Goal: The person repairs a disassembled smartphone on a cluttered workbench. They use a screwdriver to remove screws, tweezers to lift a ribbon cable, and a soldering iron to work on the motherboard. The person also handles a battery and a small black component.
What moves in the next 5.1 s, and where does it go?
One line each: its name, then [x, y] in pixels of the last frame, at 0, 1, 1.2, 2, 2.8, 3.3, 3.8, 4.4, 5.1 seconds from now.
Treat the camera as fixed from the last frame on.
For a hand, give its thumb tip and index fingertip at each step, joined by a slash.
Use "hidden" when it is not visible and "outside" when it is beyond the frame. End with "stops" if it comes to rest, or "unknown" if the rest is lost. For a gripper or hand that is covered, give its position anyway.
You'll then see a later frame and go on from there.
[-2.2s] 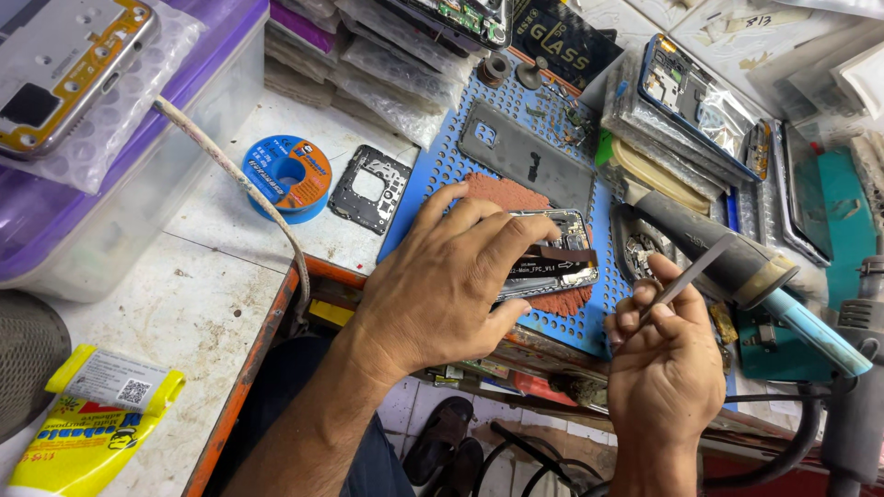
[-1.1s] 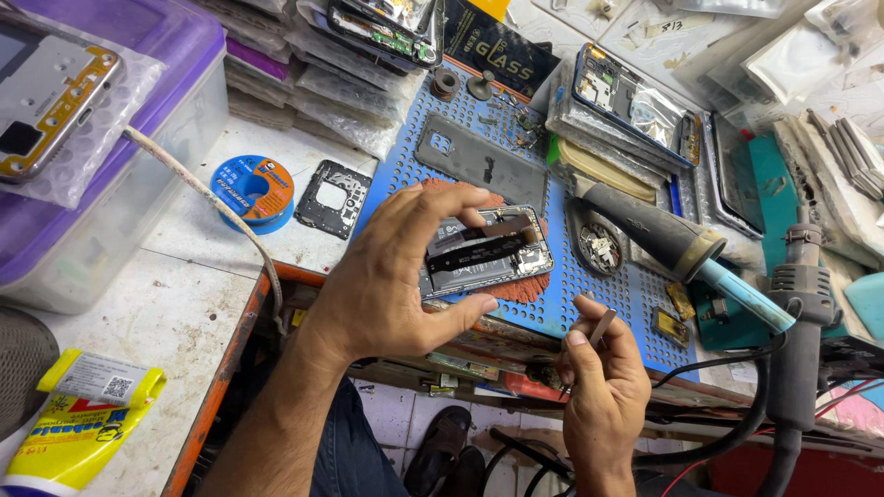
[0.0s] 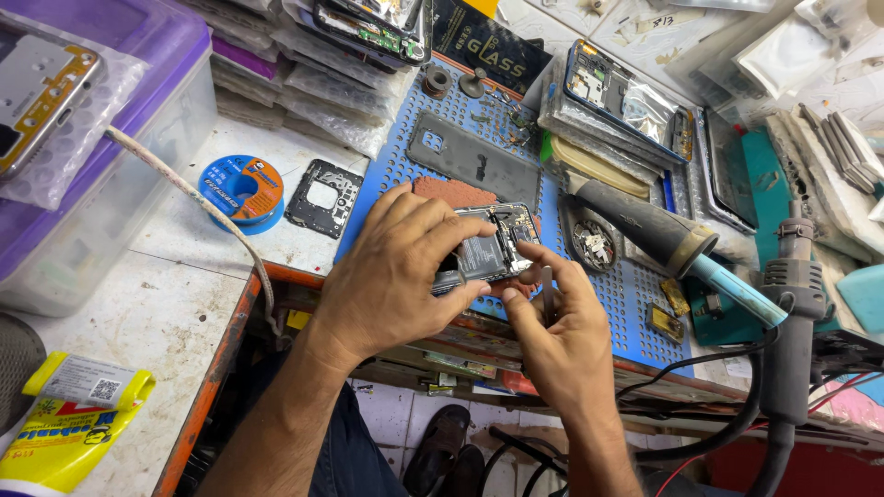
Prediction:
disassembled smartphone with ribbon cable: [470, 251] [464, 251] [469, 251] [485, 259] [480, 257] [480, 278] [478, 263] [497, 259] [489, 257]
metal tweezers: [547, 297] hidden hidden hidden hidden [551, 339] [585, 309] [566, 253] [566, 264]
left hand: [483, 289]/[480, 233] [392, 273]/[386, 245] [392, 286]/[386, 258] [464, 313]/[451, 224] [457, 322]/[413, 203] [507, 341]/[436, 287] [532, 372]/[483, 297] [499, 378]/[512, 331] [504, 364]/[503, 287]
right hand: [508, 294]/[523, 251] [406, 326]/[397, 254] [406, 326]/[396, 252] [521, 340]/[555, 291] [515, 367]/[538, 320] [511, 319]/[508, 290] [567, 318]/[585, 271] [572, 260]/[576, 248] [586, 308]/[599, 287]

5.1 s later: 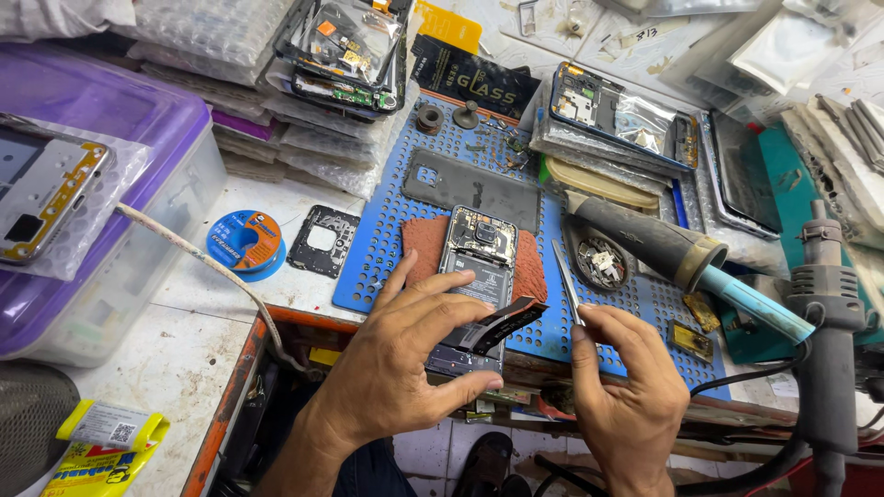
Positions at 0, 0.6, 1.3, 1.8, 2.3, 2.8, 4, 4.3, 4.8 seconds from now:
disassembled smartphone with ribbon cable: [474, 287] [462, 298] [450, 284] [473, 305] [473, 305] [473, 305] [457, 289] [463, 287] [466, 285]
metal tweezers: [569, 283] [585, 289] stops
blue solder wire spool: [246, 244] [246, 244] [218, 253] [424, 368] [434, 443] [439, 430] hidden hidden hidden
soldering iron with light blue handle: [731, 290] [731, 290] [731, 290] [731, 290] [731, 290] [731, 290] [731, 290] [737, 289] [754, 316]
left hand: [496, 392]/[489, 316] [456, 347]/[404, 239] [427, 322]/[414, 258] [385, 379]/[445, 271] [451, 476]/[449, 287] outside/[481, 405] [453, 244]/[445, 245] [448, 238]/[443, 246] [439, 236]/[440, 247]
right hand: [580, 330]/[590, 308] [572, 330]/[586, 310] [245, 280]/[176, 206] [410, 379]/[445, 369] [508, 431]/[498, 375] [538, 403]/[550, 390] [730, 328]/[743, 312] [769, 317]/[752, 306] [788, 332]/[765, 335]

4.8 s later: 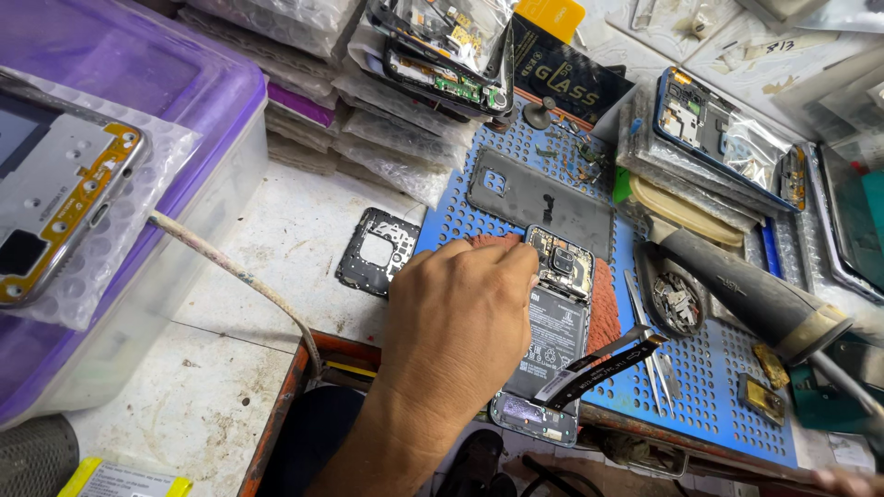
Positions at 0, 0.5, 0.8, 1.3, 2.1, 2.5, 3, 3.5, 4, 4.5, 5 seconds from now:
disassembled smartphone with ribbon cable: [550, 335] [546, 327] [547, 315] [549, 311] [545, 315] [547, 315] stops
soldering iron with light blue handle: [854, 393] [732, 413] [712, 387] [722, 400] [706, 397] [705, 396] [707, 395] [702, 389] stops
right hand: outside/[857, 413] [777, 438]/[781, 420] [737, 403]/[744, 374] [760, 397]/[734, 422] [752, 394]/[729, 417] [749, 393]/[724, 414] [735, 399]/[729, 391] [716, 405]/[748, 384] stops

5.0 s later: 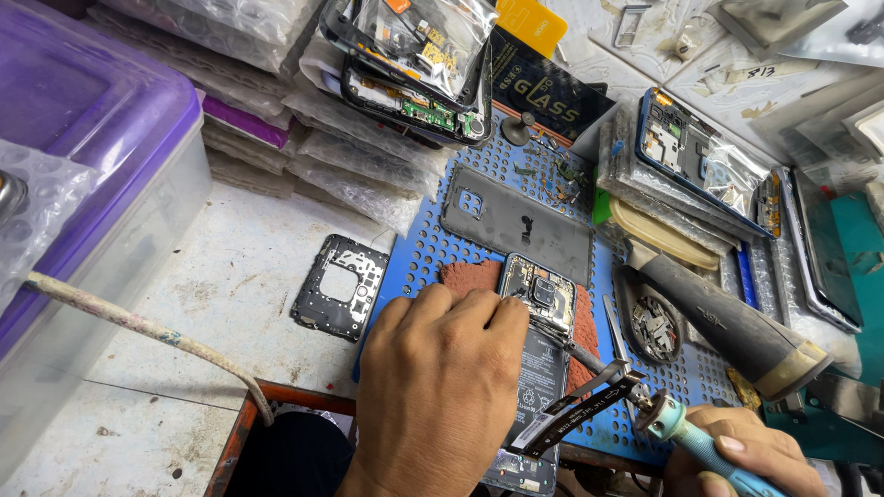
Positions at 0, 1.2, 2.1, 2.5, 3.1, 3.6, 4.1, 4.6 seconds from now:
right hand: [703, 450]/[742, 428] [702, 453]/[740, 429] [706, 443]/[721, 436] [730, 446]/[710, 443] [707, 451]/[725, 438] [704, 447]/[725, 428] [707, 458]/[743, 431] [701, 455]/[738, 433]

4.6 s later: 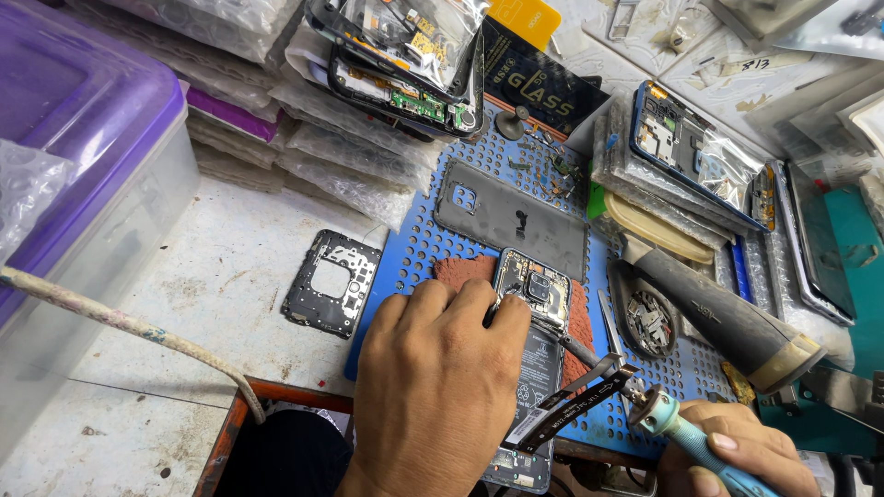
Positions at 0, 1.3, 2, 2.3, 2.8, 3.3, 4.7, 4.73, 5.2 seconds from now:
right hand: [696, 451]/[733, 429] [686, 458]/[726, 437] [687, 459]/[728, 436] [687, 458]/[728, 435] [678, 453]/[728, 438] [677, 461]/[718, 434] [677, 463]/[720, 440] [676, 463]/[719, 440] [710, 451]/[704, 434]

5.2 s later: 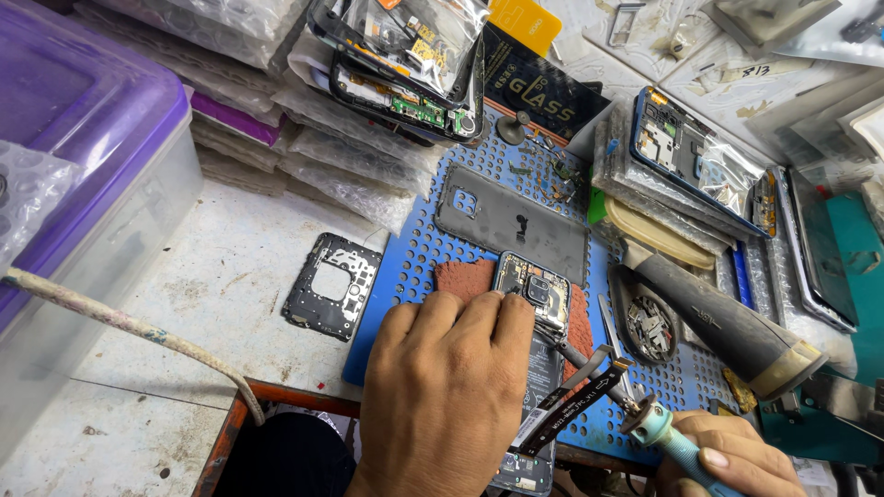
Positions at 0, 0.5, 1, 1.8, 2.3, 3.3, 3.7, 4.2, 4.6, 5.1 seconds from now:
soldering iron with light blue handle: [673, 443] [677, 444] [677, 443] [695, 451] [729, 450] [739, 452] [746, 458] [752, 457] [739, 450] [750, 455]
left hand: [505, 325]/[503, 327] [505, 325]/[503, 328] [508, 325]/[504, 327] [500, 330]/[499, 330] [390, 250]/[369, 244] [556, 128]/[562, 128] [535, 108]/[537, 96] [535, 139]/[540, 140] [525, 154]/[527, 148] [551, 114]/[545, 103]
right hand: [711, 457]/[705, 440] [681, 463]/[725, 440] [693, 468]/[723, 441] [733, 454]/[693, 447] [741, 472]/[783, 446] [754, 486]/[776, 460] [764, 489]/[786, 460] [769, 491]/[790, 463] [761, 482]/[783, 462] [770, 491]/[790, 460]

